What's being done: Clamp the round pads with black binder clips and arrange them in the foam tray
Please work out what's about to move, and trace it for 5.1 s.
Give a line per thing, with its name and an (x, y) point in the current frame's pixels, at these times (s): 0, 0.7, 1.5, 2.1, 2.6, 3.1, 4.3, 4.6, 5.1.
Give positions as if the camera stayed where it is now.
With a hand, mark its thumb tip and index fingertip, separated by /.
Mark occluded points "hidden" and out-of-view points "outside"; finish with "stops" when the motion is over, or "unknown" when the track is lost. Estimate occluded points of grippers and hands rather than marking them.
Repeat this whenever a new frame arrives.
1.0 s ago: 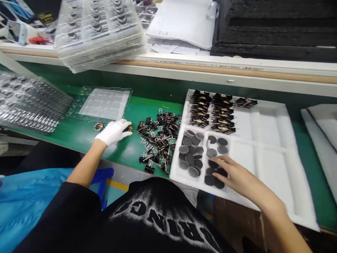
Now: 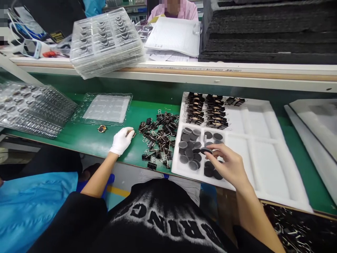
rose-gold watch case: (132, 133) (169, 140) (168, 142) (173, 148) (179, 152) (161, 155) (173, 147) (173, 145) (184, 142)
dark gray round pad: (206, 150) (170, 138) (169, 141) (173, 149) (180, 151) (162, 154) (173, 148) (173, 144) (184, 141)
black binder clip: hidden hidden hidden hidden (143, 126) hidden (160, 148) (166, 150) (178, 145)
left hand: (133, 131)/(132, 129) (168, 141)/(172, 132) (165, 138)/(171, 135) (161, 138)/(164, 136) (144, 130)/(138, 131) unknown
right hand: (206, 153)/(207, 148) (176, 146)/(166, 144) (171, 149)/(170, 140) (173, 149)/(174, 143) (181, 149)/(181, 147) (163, 152)/(163, 148) (173, 145)/(173, 144) (171, 144)/(172, 142) (182, 141)/(182, 140)

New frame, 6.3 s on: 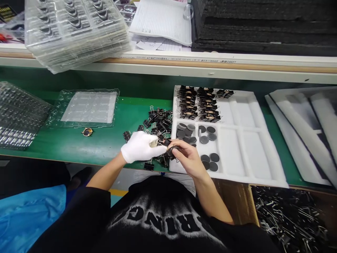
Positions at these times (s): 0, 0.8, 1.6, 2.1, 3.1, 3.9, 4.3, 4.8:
rose-gold watch case: (173, 150) (187, 153) (190, 148) (186, 144) (189, 145) (249, 97) (235, 96) (234, 96)
dark gray round pad: (173, 150) (185, 150) (187, 146) (183, 143) (186, 144) (244, 97) (232, 97) (232, 96)
black binder clip: (170, 155) (190, 153) (190, 149) (189, 146) (193, 144) (253, 98) (238, 98) (237, 97)
black binder clip: (165, 143) (180, 152) (183, 147) (182, 142) (185, 143) (245, 96) (231, 96) (231, 96)
left hand: (162, 145)/(148, 148) (167, 152)/(151, 154) (171, 140)/(166, 155) (174, 142)/(170, 153) (180, 141)/(172, 151) (125, 131)/(127, 126) (124, 144)/(126, 140) (125, 144)/(128, 140)
right hand: (172, 149)/(169, 148) (179, 154)/(177, 145) (185, 149)/(180, 140) (180, 150)/(180, 130) (191, 141)/(189, 137) (237, 100)/(238, 97) (225, 99)/(226, 96) (224, 99)/(225, 95)

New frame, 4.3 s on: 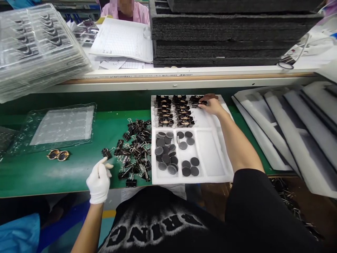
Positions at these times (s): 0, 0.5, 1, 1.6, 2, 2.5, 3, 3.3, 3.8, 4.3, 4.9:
rose-gold watch case: (204, 103) (204, 102) (200, 104) (196, 106) stops
rose-gold watch case: (63, 155) (63, 155) (63, 155) (63, 155) (66, 158) (93, 158) (84, 157) (86, 156) (109, 148) (145, 152) (148, 152)
dark gray round pad: hidden hidden hidden hidden hidden hidden hidden (173, 158) (167, 150) (149, 153) (150, 149)
black binder clip: (206, 103) (206, 103) (203, 104) (199, 106) stops
black binder clip: (201, 103) (201, 102) (197, 104) (193, 106) stops
left hand: (101, 165)/(106, 159) (103, 165)/(108, 158) (104, 164)/(109, 158) (79, 154)/(55, 148) (76, 155)/(65, 151) (100, 162)/(91, 147) (95, 160)/(89, 145) (89, 160)/(88, 151) (114, 152)/(108, 142) (150, 155)/(148, 143) (154, 161)/(152, 142)

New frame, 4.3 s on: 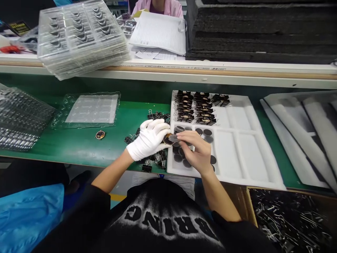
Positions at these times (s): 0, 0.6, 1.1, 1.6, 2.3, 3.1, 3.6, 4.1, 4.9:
rose-gold watch case: (168, 138) (172, 138) (174, 138) (172, 137) (171, 140) (178, 152) (160, 155) (167, 164) (176, 153)
dark gray round pad: (173, 138) (172, 136) (174, 138) (172, 137) (171, 139) (179, 150) (161, 154) (168, 163) (176, 151)
black binder clip: (129, 141) (129, 141) (129, 141) (129, 141) (129, 141) (133, 141) (147, 141) (161, 152) (164, 149)
left hand: (170, 143)/(170, 131) (174, 149)/(174, 131) (172, 137)/(175, 131) (168, 134)/(172, 130) (169, 137)/(172, 131) (135, 138)/(134, 131) (140, 137)/(139, 144) (163, 155)/(148, 156) (158, 152)/(147, 159)
right hand: (180, 141)/(176, 138) (176, 142)/(175, 138) (176, 145)/(174, 139) (175, 143)/(177, 141) (172, 148)/(174, 141) (179, 149)/(176, 147) (162, 154)/(160, 152) (168, 162)/(164, 160) (177, 150)/(174, 148)

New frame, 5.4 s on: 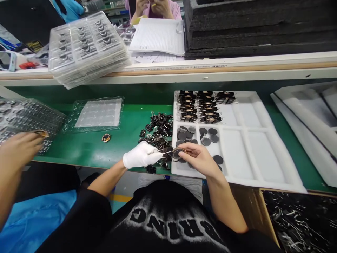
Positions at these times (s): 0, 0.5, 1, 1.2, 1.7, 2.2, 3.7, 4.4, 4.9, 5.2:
rose-gold watch case: (178, 153) (178, 154) (188, 145) (184, 145) (169, 151) (171, 153) (182, 150) (250, 101) (239, 102) (233, 102)
dark gray round pad: (178, 153) (179, 153) (190, 145) (186, 144) (171, 152) (172, 153) (182, 150) (247, 102) (237, 102) (232, 102)
black binder clip: (171, 153) (173, 154) (180, 146) (182, 151) (168, 157) (173, 158) (185, 150) (254, 101) (243, 102) (238, 103)
black binder clip: hidden hidden (149, 128) (150, 129) (157, 142) (163, 149) (177, 148) (243, 101) (234, 101) (229, 101)
left hand: (160, 153)/(149, 162) (84, 132)/(86, 142) (142, 136)/(140, 137) (148, 130)/(137, 138) (154, 135)/(147, 150) (162, 152)/(149, 154) (178, 149)/(171, 155) (128, 142)/(131, 139) stops
right hand: (177, 153)/(176, 150) (175, 153)/(174, 152) (188, 145)/(186, 145) (186, 140)/(183, 145) (169, 152)/(162, 147) (169, 154)/(164, 155) (186, 164)/(188, 134) (239, 105)/(240, 100) unknown

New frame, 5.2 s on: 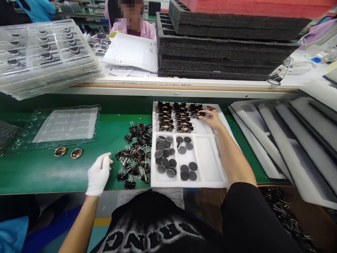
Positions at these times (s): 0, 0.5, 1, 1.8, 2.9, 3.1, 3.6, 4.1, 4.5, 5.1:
rose-gold watch case: (76, 153) (76, 153) (76, 153) (100, 153) (126, 156) (136, 156) (145, 159) (153, 170) (154, 175) (144, 173)
dark gray round pad: hidden (186, 170) (186, 170) (186, 170) (183, 164) (178, 154) (151, 161) (156, 166) (156, 170) (147, 171)
black binder clip: hidden hidden hidden hidden hidden hidden hidden hidden (126, 154) (143, 164)
left hand: (106, 158)/(110, 154) (107, 157)/(110, 153) (97, 159)/(95, 153) (107, 152)/(101, 150) (125, 152)/(128, 147) (134, 153)/(137, 145) (142, 156)/(148, 147) (152, 171)/(156, 159) (126, 157)/(123, 152) (138, 160)/(137, 164)
right hand: (198, 116)/(199, 112) (203, 119)/(208, 111) (203, 125)/(209, 119) (201, 138)/(201, 134) (185, 163)/(183, 162) (180, 159)/(179, 155) (156, 171)/(149, 171) (156, 173)/(154, 166) (157, 175)/(155, 172) (148, 173)/(146, 169)

